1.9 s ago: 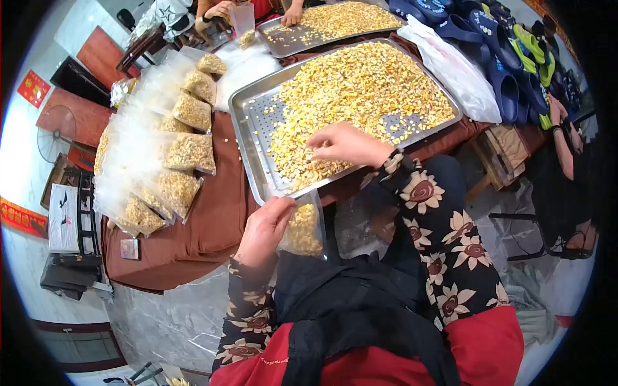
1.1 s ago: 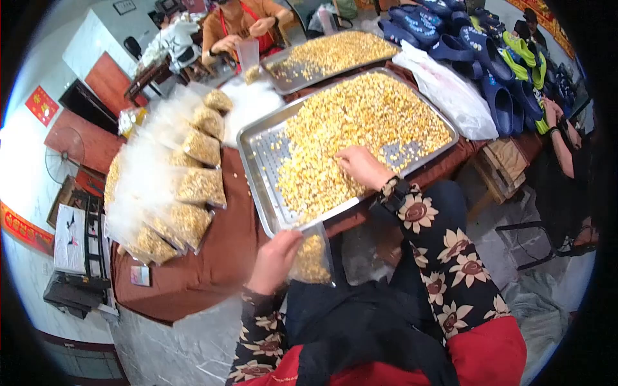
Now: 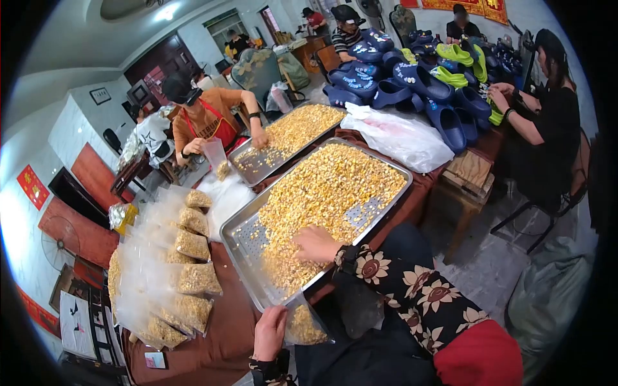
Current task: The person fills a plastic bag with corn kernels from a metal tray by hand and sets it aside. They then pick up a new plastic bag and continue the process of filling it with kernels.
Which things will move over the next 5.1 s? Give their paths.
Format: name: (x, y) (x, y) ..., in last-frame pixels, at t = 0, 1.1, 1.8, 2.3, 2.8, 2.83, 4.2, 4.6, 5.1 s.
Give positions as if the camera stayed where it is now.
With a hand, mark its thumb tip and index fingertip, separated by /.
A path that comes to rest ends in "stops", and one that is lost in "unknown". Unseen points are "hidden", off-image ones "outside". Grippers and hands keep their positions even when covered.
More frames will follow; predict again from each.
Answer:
clear plastic bag of corn kernels: (303, 321) (301, 318) (285, 313) (296, 315) stops
left hand: (286, 315)/(285, 309) (289, 314)/(290, 307) (264, 314)/(267, 308) (282, 313)/(283, 307) (290, 311)/(291, 304) stops
right hand: (296, 254)/(297, 246) (284, 298)/(278, 296) (311, 254)/(312, 240) (302, 246)/(300, 243) (276, 294)/(275, 295) (278, 296)/(275, 296) (283, 261)/(282, 262) (284, 296)/(280, 294) (322, 253)/(320, 238)

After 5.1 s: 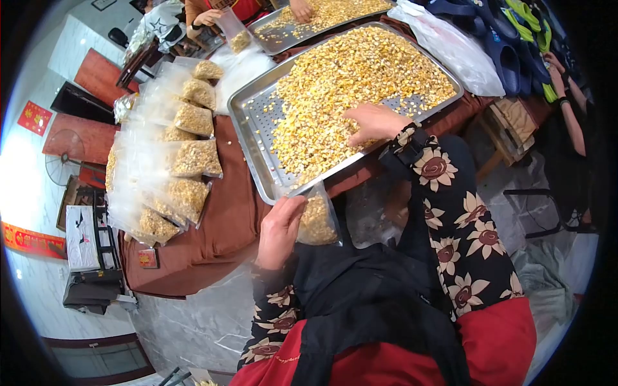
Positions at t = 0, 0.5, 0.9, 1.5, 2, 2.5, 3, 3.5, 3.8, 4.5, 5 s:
right hand: (353, 140)/(352, 121) (336, 129)/(333, 128) (324, 130)/(324, 126) (295, 172)/(292, 173) (357, 150)/(354, 129) (334, 121)/(331, 123) (304, 189)/(293, 187) (337, 146)/(332, 123) (335, 137)/(335, 130) (325, 130)/(326, 128) (319, 116)/(319, 115)

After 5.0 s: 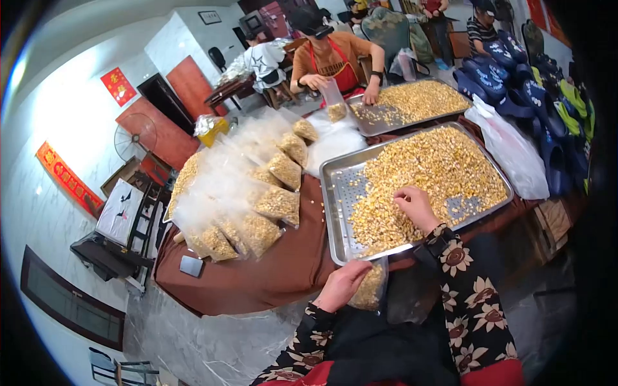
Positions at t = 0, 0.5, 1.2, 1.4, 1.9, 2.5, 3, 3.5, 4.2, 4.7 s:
right hand: (397, 203)/(397, 202) (371, 244)/(369, 246) (369, 263)/(367, 261) (378, 235)/(376, 227) (392, 218)/(393, 218) (389, 201)/(386, 207) (358, 254)/(356, 255) (392, 227)/(391, 218) (390, 219)/(390, 219) (377, 239)/(376, 234)

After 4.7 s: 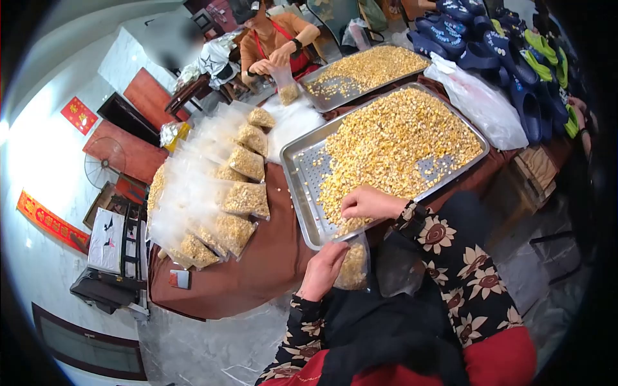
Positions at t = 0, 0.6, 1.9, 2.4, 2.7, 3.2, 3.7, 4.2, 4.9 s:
right hand: (347, 217)/(346, 212) (362, 189)/(363, 190) (343, 216)/(333, 205) (362, 186)/(359, 184) (359, 177)/(355, 177) (343, 243)/(336, 242) (341, 216)/(335, 213) (363, 206)/(367, 197) (348, 198)/(343, 195)

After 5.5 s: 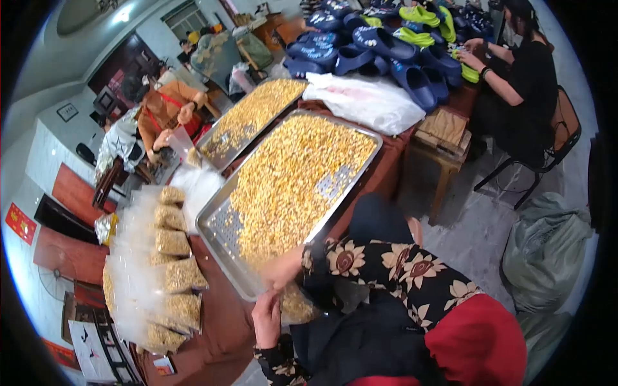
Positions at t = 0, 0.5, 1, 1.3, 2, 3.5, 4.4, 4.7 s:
right hand: (278, 292)/(276, 289) (286, 233)/(283, 212) (275, 226)/(270, 222) (267, 241)/(264, 238) (272, 289)/(265, 289) (257, 275)/(256, 274) (258, 264)/(255, 261) (283, 246)/(276, 226)

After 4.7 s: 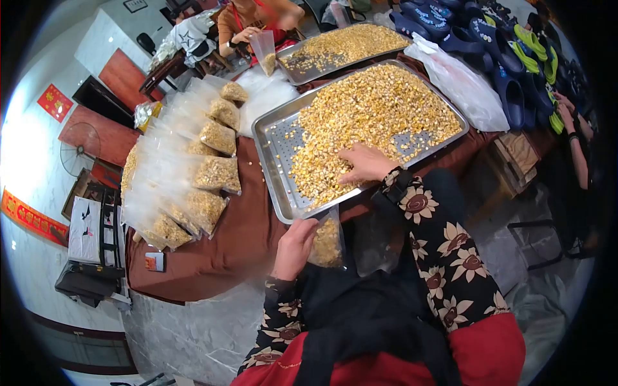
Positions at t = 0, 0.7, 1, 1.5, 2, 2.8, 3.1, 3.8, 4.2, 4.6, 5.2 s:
right hand: (343, 181)/(343, 158) (321, 187)/(315, 187) (323, 219)/(316, 219) (348, 183)/(351, 167) (345, 164)/(348, 163) (318, 186)/(316, 186) (319, 214)/(316, 212) (331, 183)/(326, 174) (334, 168)/(334, 169) (314, 201)/(311, 200) (331, 164)/(332, 157)

